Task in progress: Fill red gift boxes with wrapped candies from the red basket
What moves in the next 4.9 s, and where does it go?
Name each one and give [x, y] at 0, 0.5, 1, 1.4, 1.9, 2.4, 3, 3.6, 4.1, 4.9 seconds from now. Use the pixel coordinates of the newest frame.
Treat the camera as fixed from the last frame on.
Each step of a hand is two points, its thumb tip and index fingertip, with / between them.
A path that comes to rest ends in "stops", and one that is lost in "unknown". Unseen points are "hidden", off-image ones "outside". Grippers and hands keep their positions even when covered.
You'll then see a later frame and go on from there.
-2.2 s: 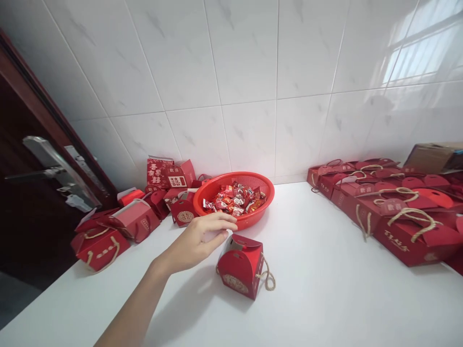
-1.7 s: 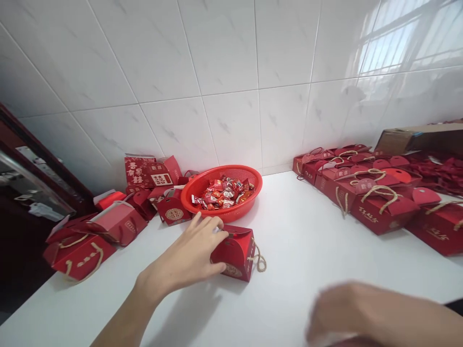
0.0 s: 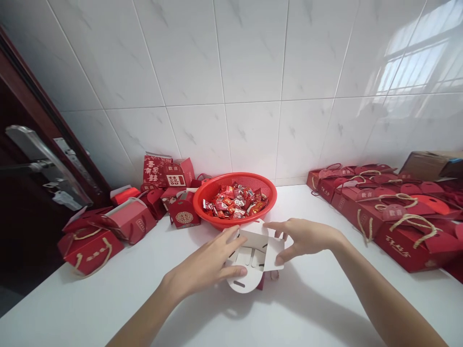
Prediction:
bunch of wrapped candies: hidden hidden hidden hidden [246, 184] [247, 186] [249, 191] [254, 184] stops
left hand: [248, 269]/[251, 243] [226, 203]/[229, 199] [226, 223]/[233, 200] [228, 210]/[237, 200] [246, 185]/[248, 178] [247, 186]/[247, 179] [245, 186]/[246, 188] [243, 213]/[248, 208] [238, 192]/[241, 191] [230, 189]/[232, 181]
right hand: [276, 264]/[263, 230] [249, 188]/[246, 188] [247, 192]/[245, 192] [246, 193]/[244, 193] [245, 189]/[245, 186] [244, 191]/[246, 186] [243, 198]/[244, 185] [250, 182]/[253, 181] stops

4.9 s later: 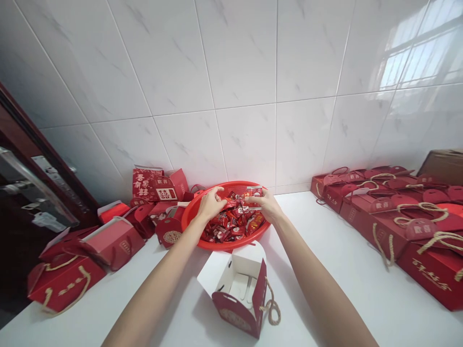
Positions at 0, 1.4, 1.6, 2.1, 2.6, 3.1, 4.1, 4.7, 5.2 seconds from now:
left hand: [225, 202]/[227, 193] [237, 194]/[235, 212] [238, 201]/[235, 215] [241, 226]/[248, 224] [229, 208]/[237, 204] [225, 210]/[234, 211] [232, 198]/[236, 196] [233, 194]/[232, 190] [233, 193]/[237, 191]
right hand: [243, 199]/[245, 193] [242, 199]/[246, 192] [244, 194]/[248, 189] [246, 192]/[251, 187] [248, 190]/[252, 187] [248, 190]/[252, 188] [248, 189]/[251, 188] [244, 193]/[247, 190] [242, 196]/[243, 192]

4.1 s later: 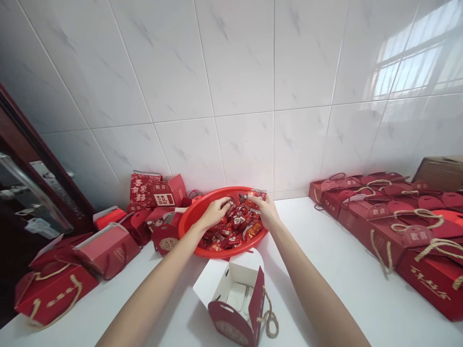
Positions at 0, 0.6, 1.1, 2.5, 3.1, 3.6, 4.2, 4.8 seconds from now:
bunch of wrapped candies: [253, 200] [250, 200] [249, 201] [246, 202] [248, 202] [250, 199] [250, 199] [236, 267]
left hand: [231, 203]/[235, 201] [232, 200]/[231, 195] [231, 199]/[236, 197] [241, 210]/[240, 197] [241, 210]/[241, 195] [238, 204]/[240, 200] [237, 212]/[236, 210] unknown
right hand: [247, 195]/[250, 194] [243, 199]/[246, 196] [240, 202]/[242, 198] [238, 205]/[239, 200] [240, 201]/[241, 199] [244, 196]/[245, 195] [248, 191]/[251, 192] [226, 275]/[238, 272]

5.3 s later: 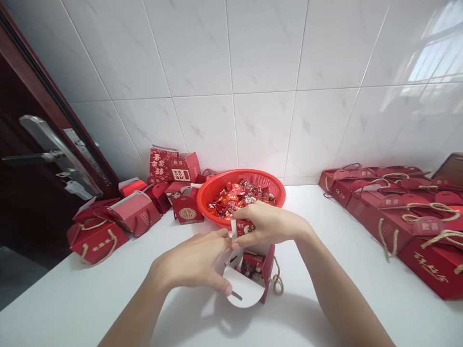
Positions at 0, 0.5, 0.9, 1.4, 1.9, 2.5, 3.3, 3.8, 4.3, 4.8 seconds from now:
red gift box with tan rope handle: hidden [251, 273] [250, 270] [269, 279] [273, 274] [272, 276] [266, 268] [268, 268] [278, 262] [291, 231]
bunch of wrapped candies: [248, 246] [253, 266] [253, 266] [253, 266] hidden hidden hidden hidden hidden hidden
right hand: [230, 249]/[247, 234] [242, 246]/[245, 236] [263, 246]/[259, 236] [287, 267]/[284, 242] [287, 265]/[286, 234] [289, 266]/[284, 258] [288, 256]/[290, 265] [316, 240]/[309, 239] [271, 226]/[288, 232] [286, 188]/[293, 201]

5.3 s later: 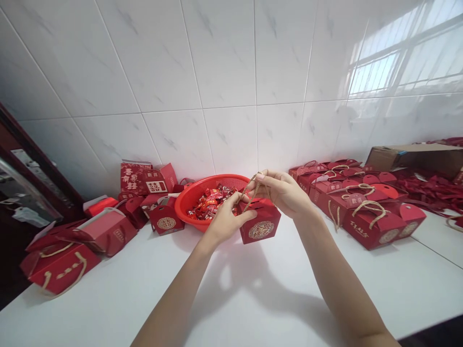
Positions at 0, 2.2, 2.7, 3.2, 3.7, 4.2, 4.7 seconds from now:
red gift box with tan rope handle: [258, 219] hidden [404, 234] stops
red gift box with red cord handle: [165, 216] [165, 216] [165, 216] [165, 216] [165, 216] [160, 230] [231, 259]

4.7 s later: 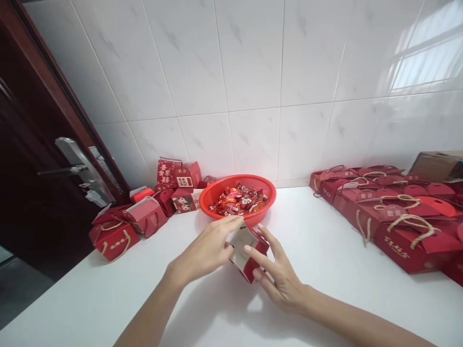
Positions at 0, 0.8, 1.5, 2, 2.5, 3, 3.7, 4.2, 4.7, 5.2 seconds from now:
left hand: [227, 244]/[250, 223] [245, 259]/[240, 217] [241, 276]/[246, 218] [239, 274]/[250, 220] [236, 269]/[246, 222] [237, 263]/[247, 222] [240, 261]/[248, 220] [239, 207]/[240, 204] unknown
right hand: [258, 268]/[246, 249] [278, 255]/[260, 228] [276, 254]/[262, 225] [275, 253]/[264, 226] [273, 252]/[265, 226] [272, 250]/[268, 227] [273, 236]/[266, 216] [285, 216]/[279, 219] [275, 230]/[276, 231] [275, 235]/[275, 233]

